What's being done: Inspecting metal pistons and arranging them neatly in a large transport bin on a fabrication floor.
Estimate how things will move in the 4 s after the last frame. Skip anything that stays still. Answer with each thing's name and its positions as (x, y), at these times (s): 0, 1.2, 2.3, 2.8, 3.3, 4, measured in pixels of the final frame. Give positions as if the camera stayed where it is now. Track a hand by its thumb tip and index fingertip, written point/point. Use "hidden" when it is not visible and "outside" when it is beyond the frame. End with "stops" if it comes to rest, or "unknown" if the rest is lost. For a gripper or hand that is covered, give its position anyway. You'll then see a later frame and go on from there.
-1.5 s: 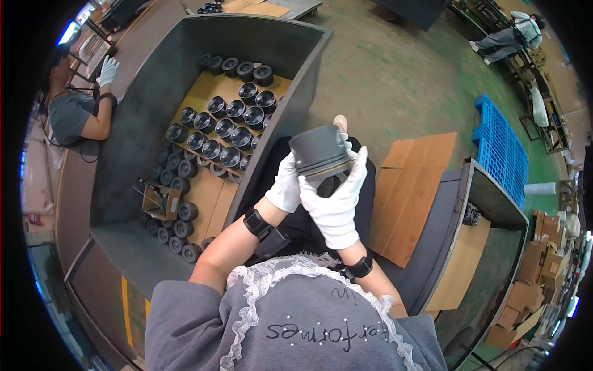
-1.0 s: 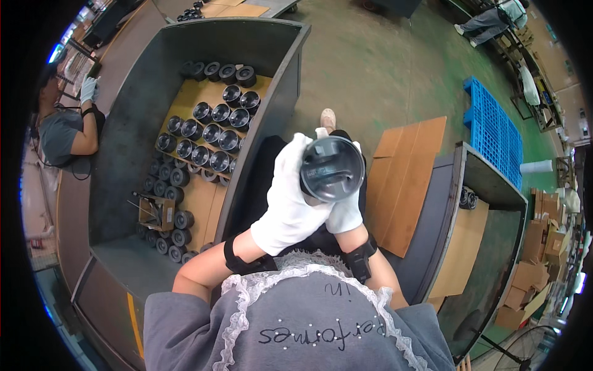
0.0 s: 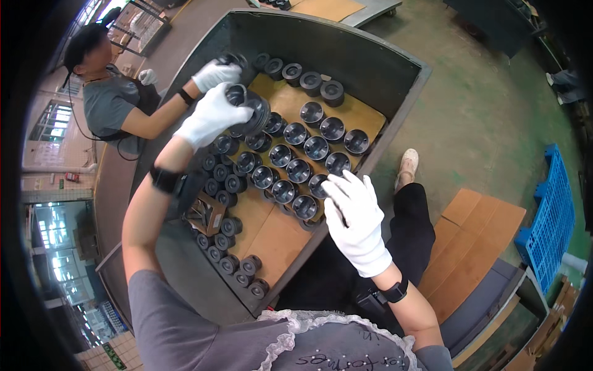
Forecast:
dark metal piston: (248, 109) (292, 103) stops
thin metal rod tool: hidden hidden (186, 200) (180, 196) (266, 202) (276, 208)
left hand: (248, 113)/(244, 92) (292, 132)/(284, 121) (205, 210)/(201, 206) (194, 206)/(188, 200) (278, 218)/(273, 202) (279, 218)/(256, 223)
right hand: (333, 203)/(330, 186) (329, 208)/(327, 191) (364, 186)/(349, 169) (346, 188)/(335, 171) (276, 196)/(280, 199) (296, 209)/(298, 210)

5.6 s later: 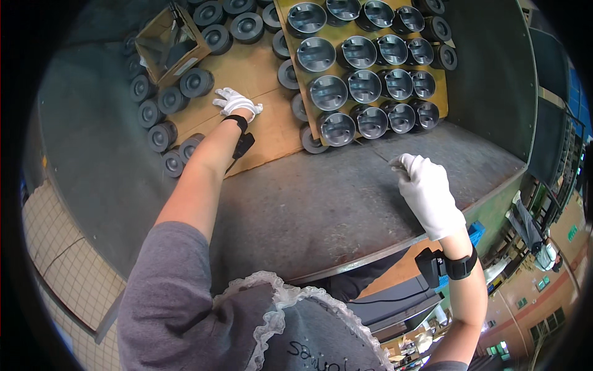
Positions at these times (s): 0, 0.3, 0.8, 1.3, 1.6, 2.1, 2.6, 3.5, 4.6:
thin metal rod tool: (385, 160) (395, 168) (375, 163) (354, 151) (353, 151) (351, 156) (406, 113) (383, 52) outside
right hand: (402, 174)/(399, 167) (412, 185)/(410, 178) (378, 171)/(381, 165) (360, 168)/(359, 158) (363, 170)/(357, 158) (359, 168)/(352, 159) (395, 112)/(388, 107) (365, 45)/(362, 52) outside

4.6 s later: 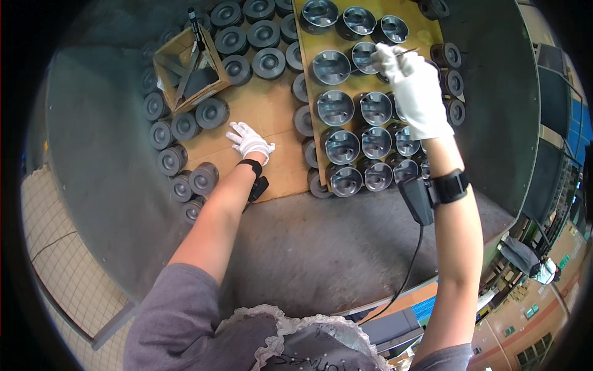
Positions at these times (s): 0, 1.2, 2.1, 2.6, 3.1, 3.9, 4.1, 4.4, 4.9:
thin metal rod tool: (391, 56) hidden hidden outside outside outside outside outside outside
right hand: (380, 53)/(380, 56) (580, 254)/(582, 234) unknown

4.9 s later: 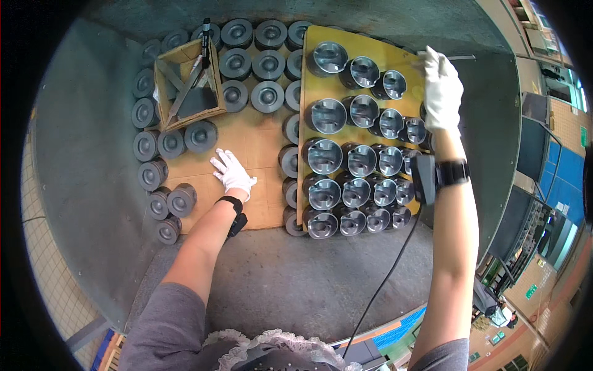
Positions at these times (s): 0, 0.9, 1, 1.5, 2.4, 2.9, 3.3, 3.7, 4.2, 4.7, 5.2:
thin metal rod tool: (434, 60) (415, 105) (427, 92) (458, 152) hidden hidden (401, 151) (417, 165) (404, 211) (381, 203) (402, 247)
right hand: (428, 54)/(421, 52) (411, 100)/(412, 102) (417, 89)/(415, 90) (442, 158)/(442, 140) (394, 168)/(393, 163) (413, 165)/(416, 148) (392, 151)/(387, 147) (405, 173)/(405, 162) (393, 211)/(392, 206) (377, 205)/(374, 199) (395, 249)/(395, 243)

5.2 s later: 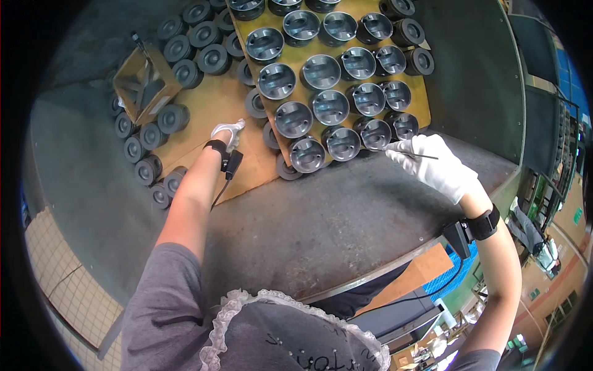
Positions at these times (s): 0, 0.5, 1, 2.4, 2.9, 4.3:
thin metal rod tool: (403, 152) (388, 151) (377, 150) (422, 127) (427, 95) (408, 7)
right hand: (392, 157)/(392, 150) (388, 161)/(385, 153) (383, 157)/(378, 149) (425, 135)/(417, 127) (420, 98)/(415, 93) (406, 5)/(397, 9)

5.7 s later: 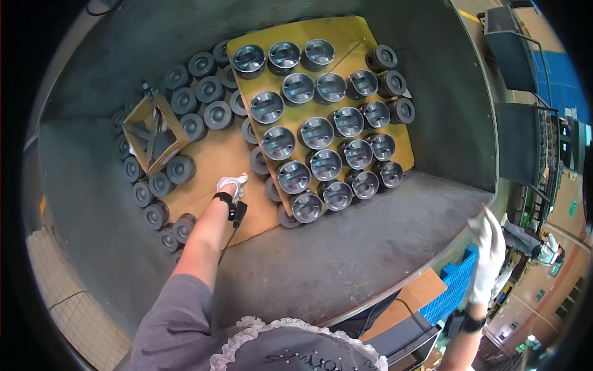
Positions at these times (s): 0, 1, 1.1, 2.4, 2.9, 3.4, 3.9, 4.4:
thin metal rod tool: hidden hidden hidden (346, 10) (399, 17) (413, 69) (392, 51) (444, 117)
right hand: (486, 226)/(484, 211) (520, 98)/(517, 83) (501, 82)/(499, 67) (346, 1)/(345, 6) (399, 11)/(392, 11) (413, 59)/(411, 64) (398, 47)/(395, 48) (450, 107)/(441, 109)

